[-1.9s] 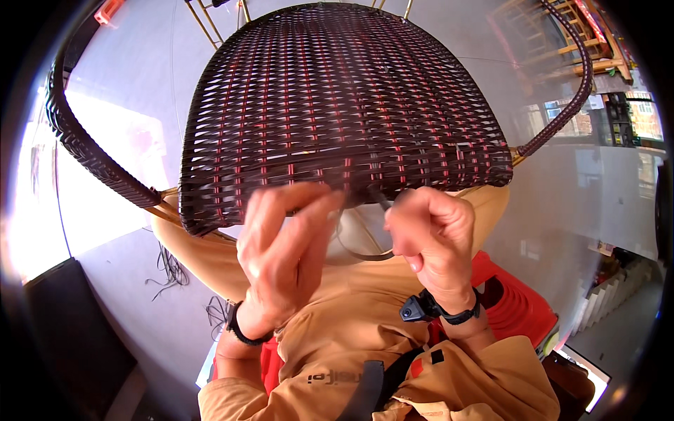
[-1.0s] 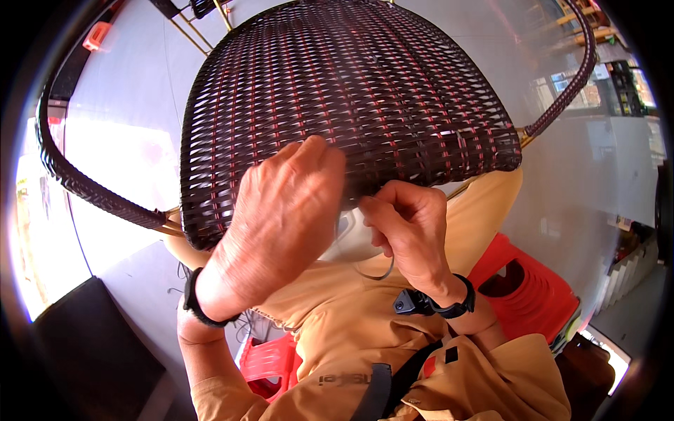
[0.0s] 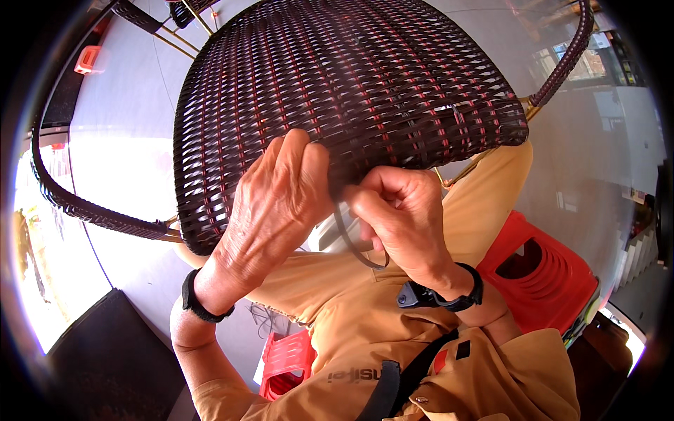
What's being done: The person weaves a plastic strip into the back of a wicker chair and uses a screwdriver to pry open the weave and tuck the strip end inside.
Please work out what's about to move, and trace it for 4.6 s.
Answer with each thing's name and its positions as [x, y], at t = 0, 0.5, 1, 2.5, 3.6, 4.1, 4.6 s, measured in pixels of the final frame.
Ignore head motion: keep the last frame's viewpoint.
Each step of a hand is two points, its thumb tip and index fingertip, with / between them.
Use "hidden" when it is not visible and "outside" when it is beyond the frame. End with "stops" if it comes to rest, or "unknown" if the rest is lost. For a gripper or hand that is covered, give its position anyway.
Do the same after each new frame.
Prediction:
dark plastic weaving strip: [356, 253] [331, 243] [322, 242] [325, 229] [318, 235] [320, 160] [297, 101]
left hand: [308, 177]/[314, 162] [300, 177]/[298, 162] [304, 173]/[310, 157] [306, 168]/[308, 155] [299, 165]/[304, 153] [298, 134]/[295, 131] [258, 131]/[239, 99]
right hand: [349, 190]/[355, 215] [337, 189]/[346, 212] [328, 189]/[340, 212] [329, 194]/[343, 212] [332, 206]/[343, 226] [373, 163]/[373, 161] [312, 152]/[315, 143]

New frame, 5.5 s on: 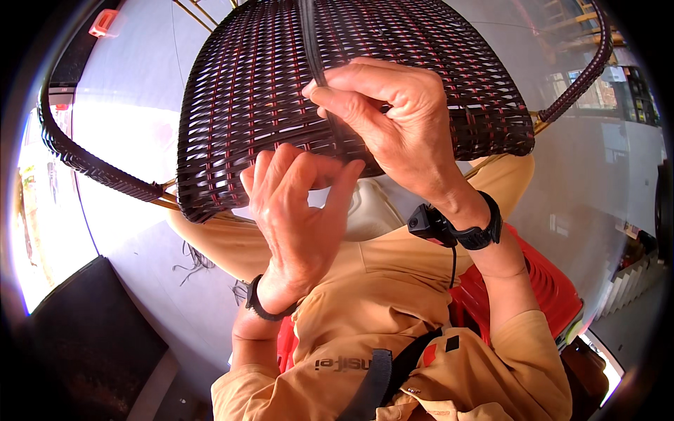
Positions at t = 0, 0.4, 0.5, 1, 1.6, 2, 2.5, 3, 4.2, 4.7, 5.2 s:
dark plastic weaving strip: [317, 74] [315, 60] [318, 57] [322, 55] [313, 47] [311, 44] [308, 59] [318, 59] [388, 190] [388, 164] [368, 155]
left hand: [348, 176]/[336, 177] [342, 175]/[335, 162] [341, 169]/[332, 164] [345, 158]/[324, 169] [337, 159]/[311, 152] [332, 165]/[308, 153] [337, 178]/[319, 160] [336, 176]/[326, 162] [327, 153]/[331, 142] [331, 147]/[330, 141] [323, 145]/[324, 138]
right hand: [319, 90]/[321, 87] [314, 78]/[317, 70] [311, 70]/[315, 66] [314, 59]/[319, 65] [299, 60]/[299, 68] [301, 47]/[301, 61] [298, 59]/[299, 73] [304, 43]/[302, 55] [389, 166]/[384, 153] [401, 154]/[396, 136] [387, 154]/[384, 140]

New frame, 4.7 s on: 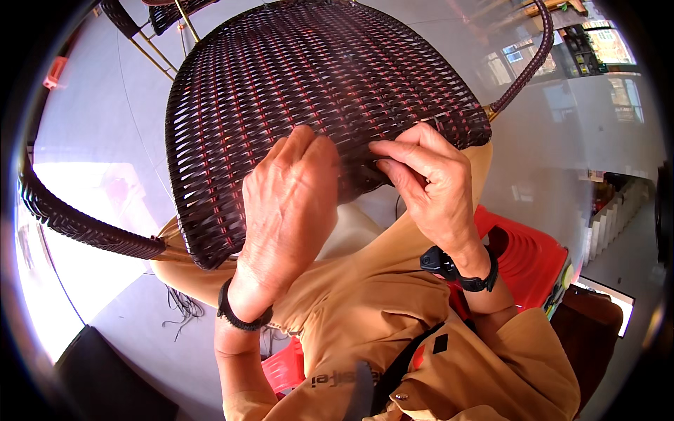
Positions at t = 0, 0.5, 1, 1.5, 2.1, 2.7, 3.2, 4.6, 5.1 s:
dark wicker chair: [319, 103] [319, 101] [336, 96] [338, 100] [325, 109] [304, 112] [316, 108] [326, 91] [316, 107]
dark plastic weaving strip: [379, 174] [359, 169] [350, 177] [347, 176] [344, 177] [346, 183] [340, 188] [324, 169] [308, 114]
left hand: [324, 169]/[323, 163] [316, 168]/[317, 161] [316, 171]/[322, 158] [297, 166]/[307, 148] [320, 174]/[321, 166] [322, 172]/[322, 162] [311, 198]/[317, 180] [312, 194]/[313, 169] [313, 191]/[315, 168]
right hand: [388, 163]/[382, 148] [374, 165]/[372, 153] [377, 180]/[370, 173] [377, 192]/[375, 183] [378, 195]/[373, 187] [369, 196]/[375, 191] [373, 187]/[354, 169] [333, 159]/[330, 152] [303, 86]/[300, 93]

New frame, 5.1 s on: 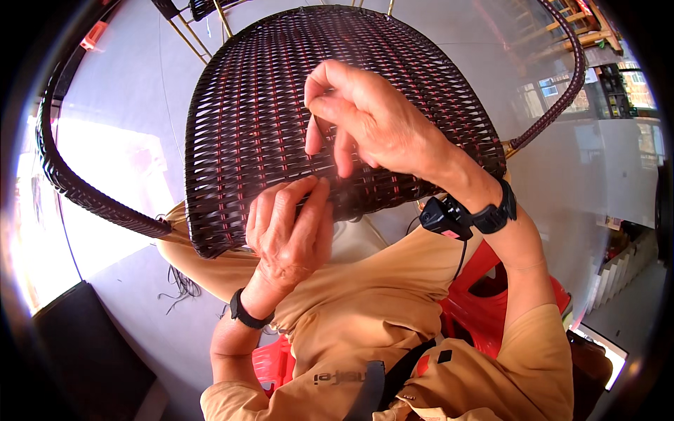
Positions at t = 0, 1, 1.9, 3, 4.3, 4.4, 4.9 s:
dark wicker chair: [332, 121] [341, 128] [353, 121] [351, 111] [337, 86] stops
dark plastic weaving strip: [319, 128] [313, 129] [309, 117] [314, 106] [329, 115] [327, 124] [286, 156]
left hand: [318, 201]/[321, 179] [331, 155]/[323, 170] [334, 140]/[327, 146] [327, 164]/[331, 167] [344, 150]/[350, 147] [335, 144]/[345, 144] [286, 167]/[291, 157]
right hand: [317, 101]/[314, 107] [284, 25]/[273, 24] [382, 126]/[384, 123] [396, 175]/[389, 160] [409, 223]/[408, 200] [406, 264]/[405, 246] [544, 298]/[546, 293]

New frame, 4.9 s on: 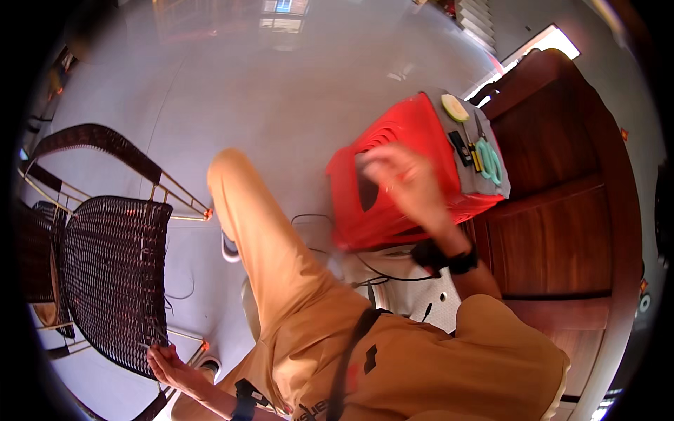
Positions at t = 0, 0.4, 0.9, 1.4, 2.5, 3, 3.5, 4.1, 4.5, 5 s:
dark plastic weaving strip: [147, 345] [152, 337] [157, 327] [164, 321] [164, 320] [162, 322] [157, 322] [156, 321] stops
yellow and black screwdriver: [473, 154] [472, 152] [339, 212] [137, 305] [135, 304] [126, 307] [127, 309] [151, 309] stops
left hand: [153, 350]/[151, 341] [150, 352]/[153, 344] [166, 338]/[174, 334] [173, 337]/[180, 334] [173, 335]/[182, 333] [173, 334]/[182, 331] [172, 335]/[179, 332] [167, 329]/[176, 325] [164, 325]/[172, 321] unknown
right hand: [376, 169]/[375, 161] [472, 149]/[477, 145] [506, 130]/[510, 133] [169, 275]/[156, 271] [154, 279]/[163, 277] [138, 286]/[149, 274] [135, 288]/[148, 284] [171, 293]/[173, 289] [164, 293]/[169, 290] [173, 295]/[170, 291]

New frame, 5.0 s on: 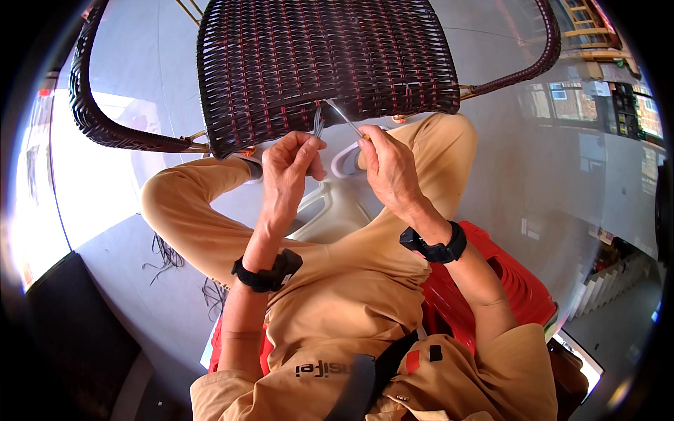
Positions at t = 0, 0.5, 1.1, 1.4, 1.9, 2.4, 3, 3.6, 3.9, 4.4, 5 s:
dark wicker chair: [326, 57] [326, 57] [326, 57] [326, 57] [326, 57] [326, 57] [326, 57] [326, 57] [319, 48] [318, 42] [315, 54]
dark plastic weaving strip: [317, 119] [318, 118] [315, 113] [315, 110] [316, 109] [322, 108] [319, 98] [330, 75] [331, 70] [334, 67] [317, 54]
yellow and black screwdriver: [353, 126] [346, 125] [342, 122] [343, 122] [342, 121] [367, 142] [305, 90] [321, 40] [319, 32] [325, 23] outside
right hand: [363, 141]/[363, 132] [351, 140]/[351, 137] [350, 137]/[348, 135] [352, 137]/[351, 136] [353, 135]/[350, 135] [363, 145]/[366, 139] [325, 86]/[313, 81] [357, 35]/[350, 32] [359, 28]/[356, 23] [360, 25]/[356, 20] outside

